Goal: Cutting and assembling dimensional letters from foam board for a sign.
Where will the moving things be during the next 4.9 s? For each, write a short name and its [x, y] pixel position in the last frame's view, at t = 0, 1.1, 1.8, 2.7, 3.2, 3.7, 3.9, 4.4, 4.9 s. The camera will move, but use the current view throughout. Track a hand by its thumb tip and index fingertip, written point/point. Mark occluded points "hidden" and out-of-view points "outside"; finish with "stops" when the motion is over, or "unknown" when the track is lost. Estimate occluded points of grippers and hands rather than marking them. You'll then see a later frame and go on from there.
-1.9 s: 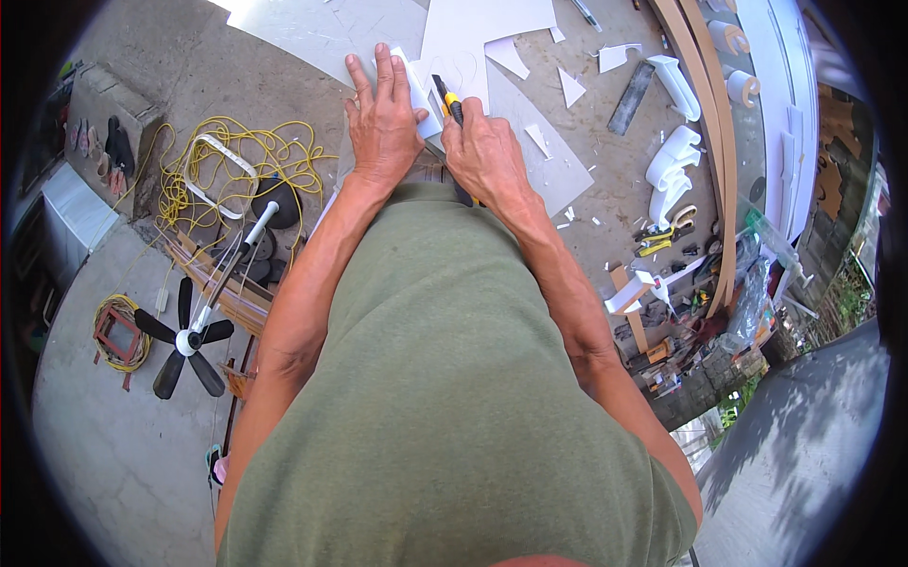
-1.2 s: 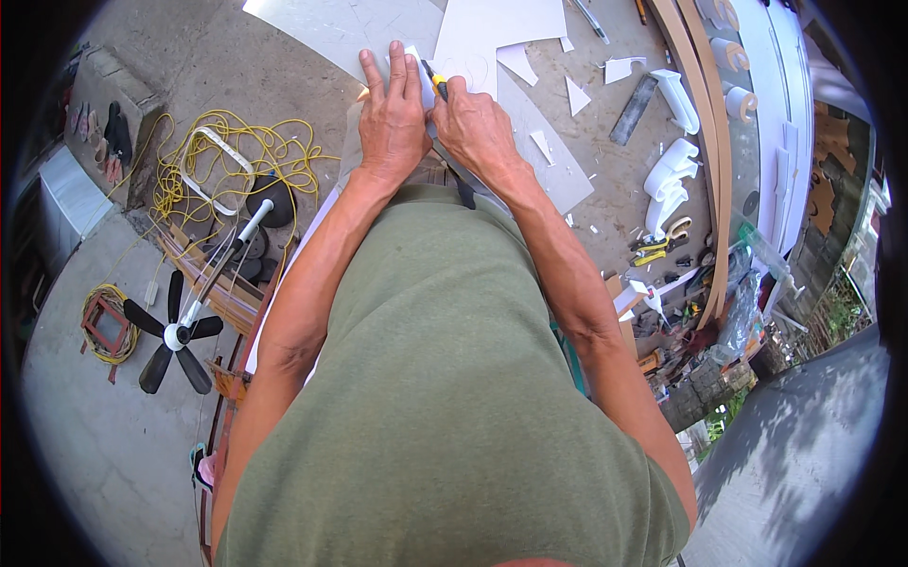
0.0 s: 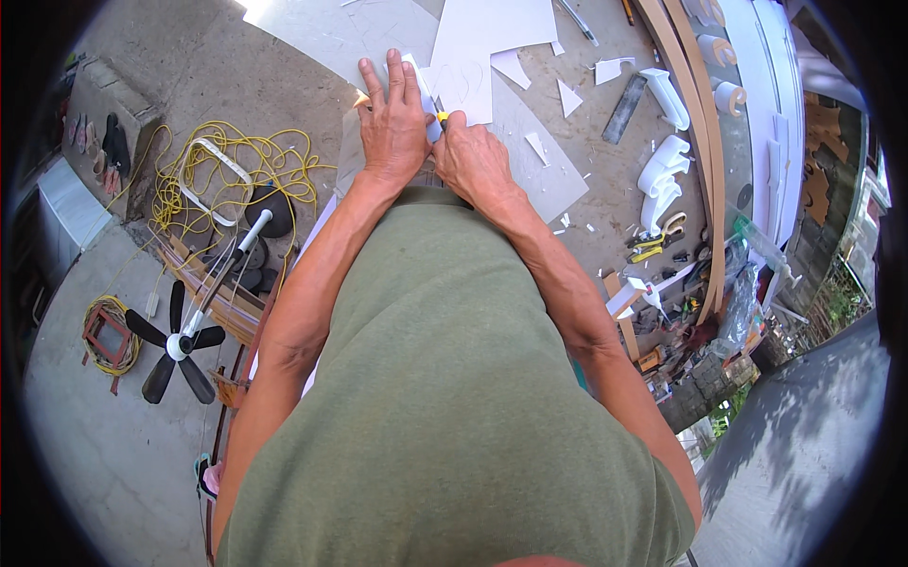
yellow and black utility knife: [443, 119] [503, 105] [563, 150] [511, 130] [503, 91] [462, 87] [471, 89] [543, 105] [555, 124]
white rectangular straightedge strip: [424, 99] [472, 81] [560, 100] [484, 84] [483, 51] [445, 53] [432, 67] stops
white foam board with traced letters: [475, 45] [479, 34] [446, 31] [448, 78] [445, 96] [430, 117] [439, 127] [457, 122] [456, 124]
left hand: [425, 116]/[405, 65] [418, 124]/[402, 129] [363, 99]/[363, 94] outside [416, 75]/[413, 40] [407, 89]/[402, 54] [413, 84]/[401, 44] [442, 96]/[426, 38] [436, 97]/[423, 37]
right hand: [443, 142]/[456, 137] [473, 119]/[504, 116] [551, 131]/[551, 129] [490, 131]/[506, 118] [480, 95]/[501, 84] [445, 97]/[468, 83] [449, 99]/[474, 88] [533, 115]/[556, 100] [565, 24]/[571, 12]

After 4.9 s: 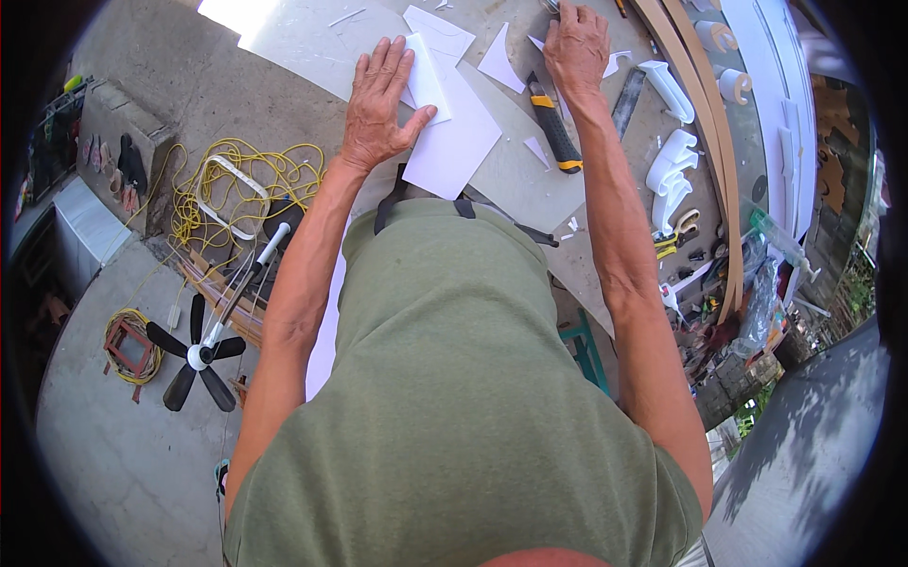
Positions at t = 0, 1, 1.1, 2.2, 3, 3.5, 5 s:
white rectangular straightedge strip: [427, 79] [420, 76] [420, 76] [429, 106] [426, 104] stops
white foam board with traced letters: [454, 133] [440, 139] [441, 140] [389, 73] [393, 55] stops
left hand: [433, 107]/[413, 50] [426, 164]/[417, 164] [427, 165]/[420, 165] [420, 111]/[401, 65] [421, 98]/[406, 36] [427, 100]/[412, 57] [422, 100]/[412, 56]
right hand: [557, 22]/[561, 10] [433, 115]/[447, 90] [437, 116]/[451, 91] [450, 143]/[455, 112] [445, 142]/[449, 110] stops

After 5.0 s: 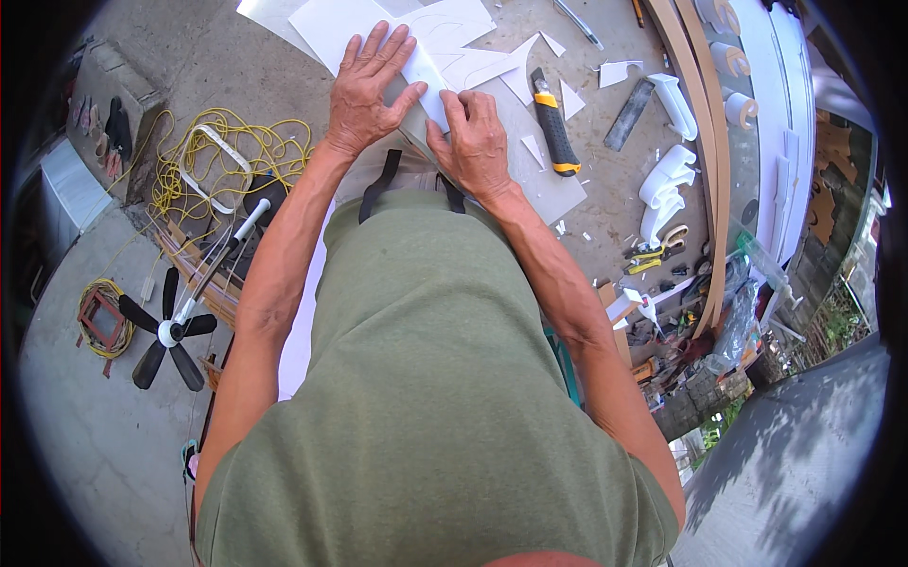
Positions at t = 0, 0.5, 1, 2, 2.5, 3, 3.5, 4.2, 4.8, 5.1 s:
yellow and black utility knife: [553, 128] [547, 110] [471, 84] [443, 71] [438, 73] [438, 74] [448, 74] [440, 68] [437, 72] [437, 75]
right hand: [435, 126]/[445, 95] [541, 123]/[561, 100] [470, 98]/[477, 86] [449, 96]/[456, 84] [441, 103]/[452, 89] [446, 109]/[451, 93] [451, 92]/[460, 84] [442, 92]/[454, 87] [448, 105]/[452, 90] [448, 108]/[454, 94]

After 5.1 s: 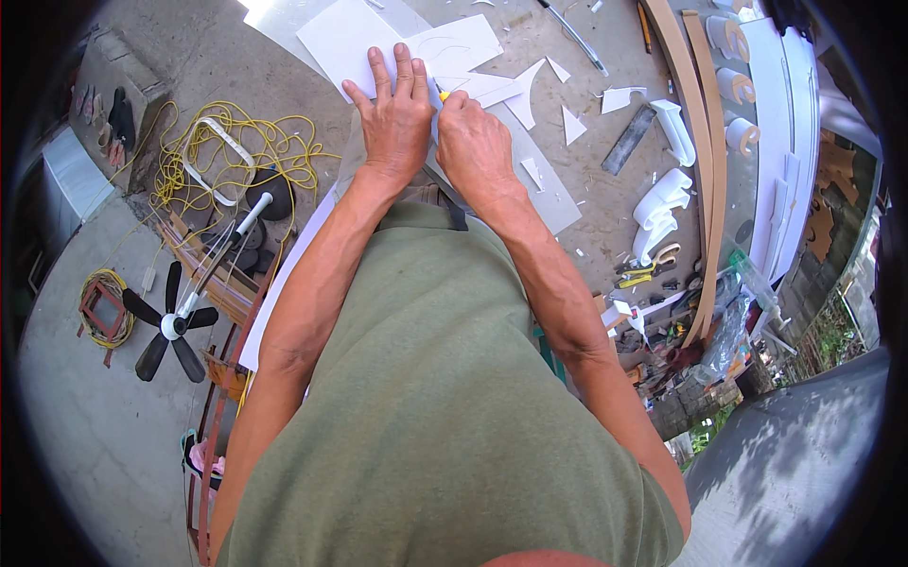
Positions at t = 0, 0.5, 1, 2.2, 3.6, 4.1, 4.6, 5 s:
yellow and black utility knife: [443, 95] [488, 107] [464, 136] [541, 179] [499, 120] [511, 105] [490, 102] [461, 107]
white rectangular straightedge strip: [435, 108] [440, 107] [437, 104] [536, 123] [479, 79] [496, 61] [474, 49] [436, 61]
white foam board with traced letters: [394, 44] [399, 43] [408, 52] [418, 50] [439, 93] [433, 103] [418, 95] [421, 126]
right hand: [453, 128]/[458, 114] [464, 127]/[491, 108] [453, 148]/[480, 135] [521, 159]/[534, 156] [470, 124]/[497, 121] [480, 107]/[504, 108] [460, 105]/[491, 94] [444, 112]/[471, 90]

